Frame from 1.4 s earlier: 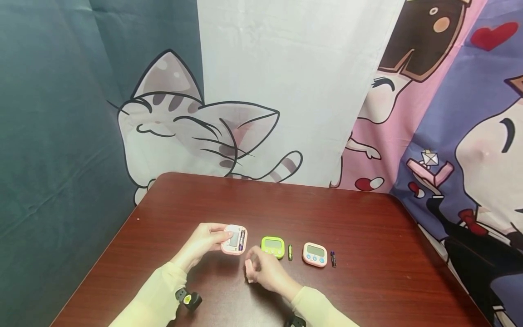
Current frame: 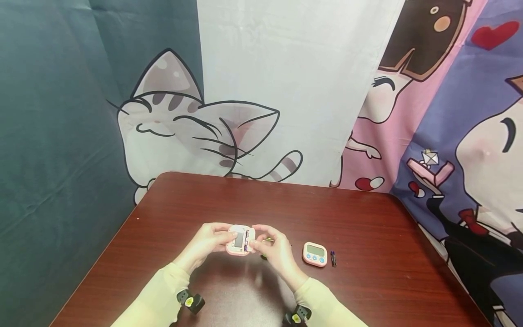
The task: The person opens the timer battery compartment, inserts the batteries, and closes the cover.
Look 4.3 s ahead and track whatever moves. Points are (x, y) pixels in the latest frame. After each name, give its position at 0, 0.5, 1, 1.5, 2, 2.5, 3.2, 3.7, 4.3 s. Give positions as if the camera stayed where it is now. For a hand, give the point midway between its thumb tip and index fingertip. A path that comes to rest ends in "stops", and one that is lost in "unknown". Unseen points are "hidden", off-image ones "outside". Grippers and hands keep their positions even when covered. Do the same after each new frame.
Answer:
left hand: (236, 234) (237, 235) (238, 237) (241, 240) (242, 242) (242, 243) (246, 241) (247, 245) (248, 245)
right hand: (251, 238) (250, 239) (249, 244) (248, 243) (248, 245) (249, 250) stops

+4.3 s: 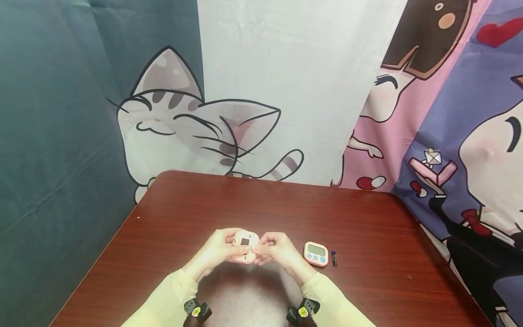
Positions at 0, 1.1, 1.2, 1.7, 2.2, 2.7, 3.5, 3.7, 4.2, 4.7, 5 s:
pink digital timer: (245, 246) (248, 239) (248, 238) (250, 228) (250, 228) (248, 230) (246, 236) (245, 237) (245, 238) stops
left hand: (249, 245) (245, 231) (245, 231) (246, 227) (249, 232) (248, 233) (247, 239) (246, 240) (246, 240) (245, 242) (243, 243)
right hand: (253, 252) (254, 241) (254, 241) (256, 229) (254, 231) (250, 239) (249, 236) (248, 240) (250, 241) (248, 243) (248, 246)

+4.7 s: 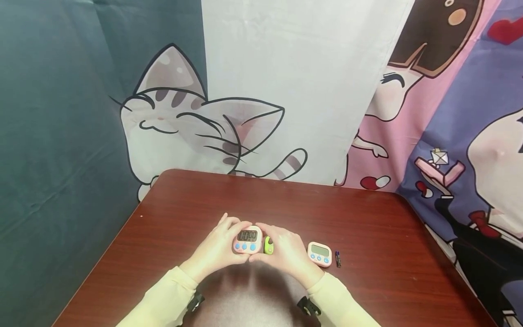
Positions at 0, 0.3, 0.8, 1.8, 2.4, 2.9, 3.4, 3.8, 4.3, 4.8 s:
pink digital timer: (248, 240) (245, 243) (245, 251) (238, 244) stops
left hand: (248, 243) (247, 244) (243, 246) (237, 244) (237, 245) (237, 245) (236, 244) (239, 235) (252, 234) (259, 241)
right hand: (252, 244) (251, 246) (250, 249) (248, 248) (248, 250) (248, 250) (246, 246) (250, 239) (265, 240) (278, 248)

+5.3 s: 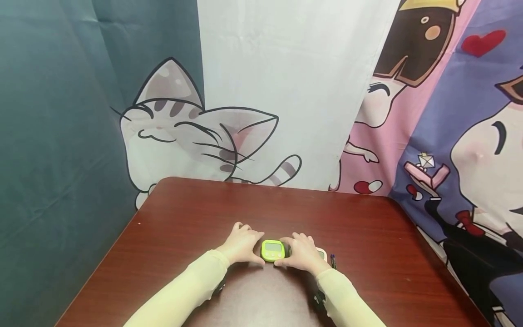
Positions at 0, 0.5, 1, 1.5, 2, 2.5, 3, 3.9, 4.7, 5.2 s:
left hand: (263, 250) (266, 252) (268, 256) (269, 251) (271, 249) (269, 243) (265, 247) (264, 246) (262, 239) (260, 239)
right hand: (277, 254) (277, 254) (276, 255) (277, 251) (275, 247) (271, 249) (269, 251) (270, 253) (271, 242) (279, 233)

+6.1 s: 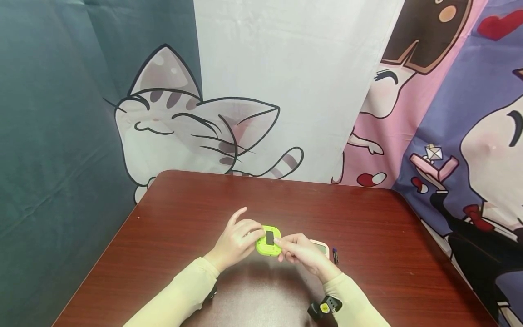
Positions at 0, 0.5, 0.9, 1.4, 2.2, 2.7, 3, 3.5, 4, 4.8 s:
left hand: (258, 236) (258, 235) (263, 236) (270, 243) (270, 247) (269, 249) (270, 251) stops

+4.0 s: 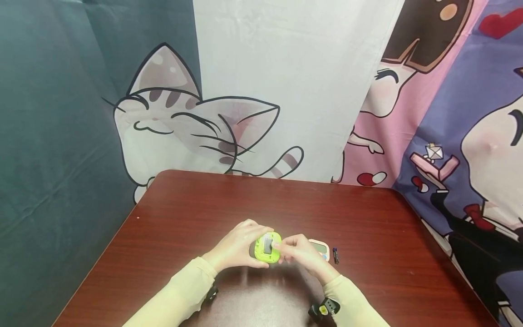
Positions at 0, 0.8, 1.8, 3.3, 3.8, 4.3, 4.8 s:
green battery cover: hidden (278, 252) (278, 250) (277, 246) (278, 252) (277, 275) (275, 286)
right hand: (274, 254) (275, 256) (274, 252) (273, 241) (277, 246) (276, 270) (273, 282)

